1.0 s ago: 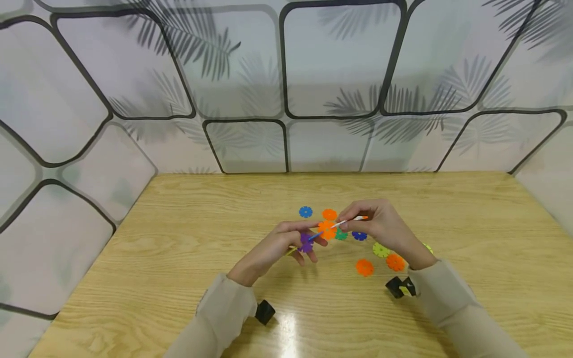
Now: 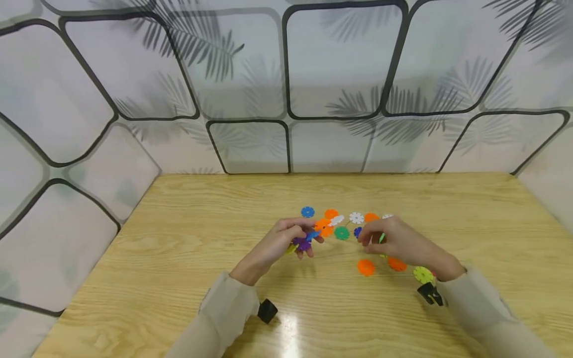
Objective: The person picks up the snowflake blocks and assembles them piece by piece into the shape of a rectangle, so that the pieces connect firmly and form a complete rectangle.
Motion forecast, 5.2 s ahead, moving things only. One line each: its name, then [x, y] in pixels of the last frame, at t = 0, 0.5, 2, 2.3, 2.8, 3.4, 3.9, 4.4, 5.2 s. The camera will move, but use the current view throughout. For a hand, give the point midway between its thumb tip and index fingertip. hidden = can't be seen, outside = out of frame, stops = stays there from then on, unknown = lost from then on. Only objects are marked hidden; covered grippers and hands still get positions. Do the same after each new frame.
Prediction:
white snowflake block: [337, 220] [334, 218] [328, 230] [328, 230] [328, 231] [328, 233] [328, 234] [327, 231] [327, 228]
orange snowflake block: [366, 267] [365, 267] [346, 220] [343, 221] [342, 221] [339, 225] [338, 226] [339, 223] [338, 221]
left hand: [312, 226] [313, 225] [322, 234] [322, 234] [323, 231] [326, 237] [326, 237] [325, 234] [325, 230]
right hand: [360, 248] [366, 268] [348, 216] [343, 218] [342, 219] [340, 225] [339, 225] [338, 222] [338, 219]

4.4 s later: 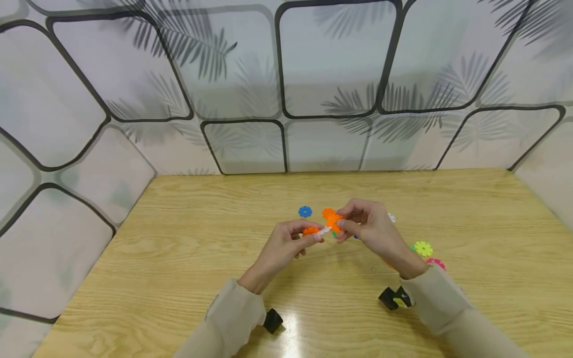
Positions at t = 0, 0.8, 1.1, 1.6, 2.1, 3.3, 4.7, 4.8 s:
multicolored snowflake block chain: [311, 232] [310, 230] [309, 236] [312, 235] [310, 237] [297, 260] [292, 260] [292, 258]
white snowflake block: [324, 231] [324, 227] [328, 224] [332, 222] [331, 224] [317, 242] [310, 239] [308, 238]
orange snowflake block: [336, 223] [335, 220] [339, 218] [342, 216] [341, 218] [325, 233] [318, 230] [317, 229]
left hand: [322, 234] [322, 230] [313, 221] [308, 230] [312, 227] [319, 230] [313, 234] [313, 234]
right hand: [335, 222] [335, 218] [340, 214] [344, 211] [341, 213] [326, 229] [340, 231] [338, 228]

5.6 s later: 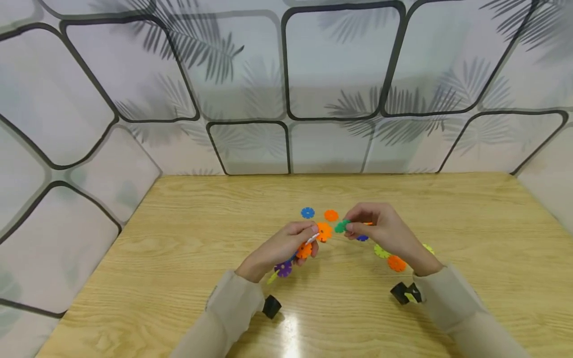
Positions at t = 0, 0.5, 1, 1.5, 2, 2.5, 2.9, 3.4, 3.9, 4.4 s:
multicolored snowflake block chain: [294, 259] [295, 261] [295, 261] [298, 266] [299, 266] [300, 265] [303, 268] [313, 274] [315, 277] [314, 268]
white snowflake block: [313, 238] [314, 240] [315, 241] [316, 246] [317, 245] [317, 243] [321, 248] [327, 253] [325, 254] [318, 245]
teal green snowflake block: [341, 227] [339, 228] [339, 226] [338, 233] [337, 232] [336, 230] [337, 231] [336, 229] [334, 231] [322, 220]
left hand: [318, 236] [319, 238] [320, 237] [320, 244] [323, 242] [324, 240] [324, 241] [330, 235] [331, 245] [321, 234]
right hand: [344, 226] [341, 227] [341, 226] [339, 231] [338, 232] [337, 231] [339, 228] [339, 229] [338, 229] [358, 220]

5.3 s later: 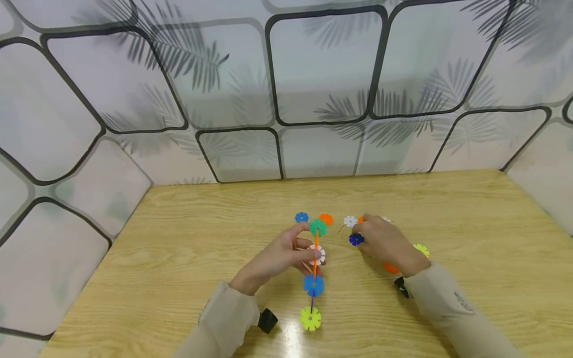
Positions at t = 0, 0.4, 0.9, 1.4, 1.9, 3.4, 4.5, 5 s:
orange snowflake block: [317, 240] [316, 241] [318, 244] [319, 240] [320, 241] hidden [307, 247] [308, 246]
teal green snowflake block: [318, 228] [319, 229] [321, 233] [320, 229] [319, 230] [306, 230] [309, 238] [309, 238]
dark blue snowflake block: [356, 239] [360, 240] [340, 227] [336, 228] [332, 231] [319, 228] stops
light green snowflake block: [375, 239] [375, 239] [375, 239] [375, 239] [375, 239] [375, 239] [378, 237] [372, 226]
left hand: [319, 244] [322, 240] [324, 235] [325, 231] [326, 234] [316, 230] stops
right hand: [356, 243] [358, 243] [342, 231] [338, 231] [335, 235] [372, 230] [380, 238] [370, 228]

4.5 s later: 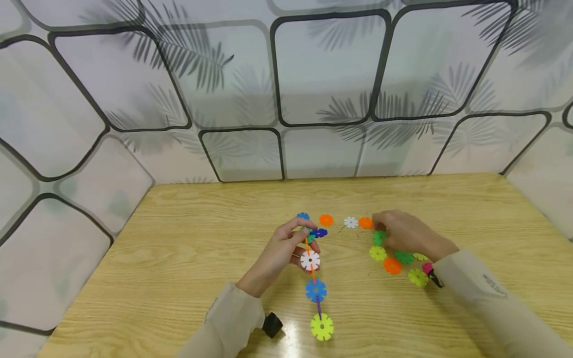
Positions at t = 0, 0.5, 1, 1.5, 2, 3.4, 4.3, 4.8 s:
multicolored snowflake block chain: [315, 284] [322, 285] [318, 285] [318, 287] [319, 288] [323, 295] [318, 290] [317, 289]
white snowflake block: [310, 261] [313, 261] [310, 261] [312, 264] [312, 265] [316, 271] [312, 266] [311, 266]
teal green snowflake block: [310, 238] [311, 238] [310, 238] [312, 241] [313, 242] [316, 249] [311, 243] [311, 243]
light green snowflake block: [379, 238] [372, 227] [358, 229] [347, 232] [338, 236] [337, 241] [333, 235] [332, 235]
left hand: [314, 229] [314, 229] [313, 229] [315, 231] [316, 232] [321, 240] [315, 235] [315, 234]
right hand: [380, 239] [371, 229] [356, 227] [346, 228] [338, 231] [335, 235] [364, 241] [374, 253]

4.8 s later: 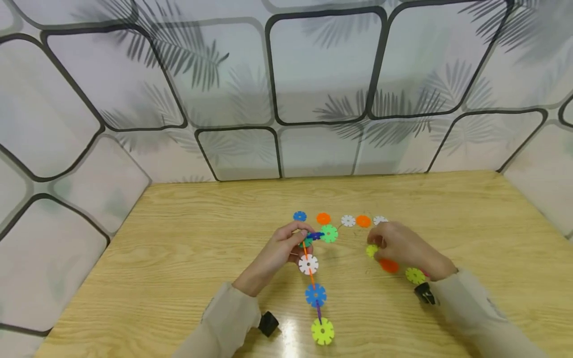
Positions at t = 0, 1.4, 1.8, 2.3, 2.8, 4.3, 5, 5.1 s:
multicolored snowflake block chain: [314, 287] [316, 290] [316, 292] [318, 293] [316, 294] [312, 299] [307, 301] [307, 301]
white snowflake block: [308, 265] [310, 266] [312, 268] [312, 269] [310, 270] [307, 279] [302, 281] [302, 281]
orange snowflake block: [305, 249] [307, 251] [308, 253] [309, 254] [307, 255] [304, 264] [300, 266] [299, 266]
teal green snowflake block: [308, 242] [310, 244] [311, 245] [312, 246] [311, 247] [305, 255] [299, 253] [299, 253]
dark blue snowflake block: [315, 236] [317, 238] [319, 240] [320, 240] [319, 242] [315, 248] hidden hidden
light green snowflake block: [329, 234] [330, 235] [333, 238] [333, 239] [332, 240] [328, 244] [324, 246] [323, 246]
yellow snowflake block: [372, 251] [355, 236] [349, 235] [346, 236] [344, 238] [339, 239] stops
left hand: [312, 233] [314, 236] [315, 237] [317, 238] [316, 239] [322, 240] [325, 247] [323, 246]
right hand: [371, 251] [357, 233] [353, 235] [349, 239] [347, 243] [340, 240] [350, 231] [356, 227]

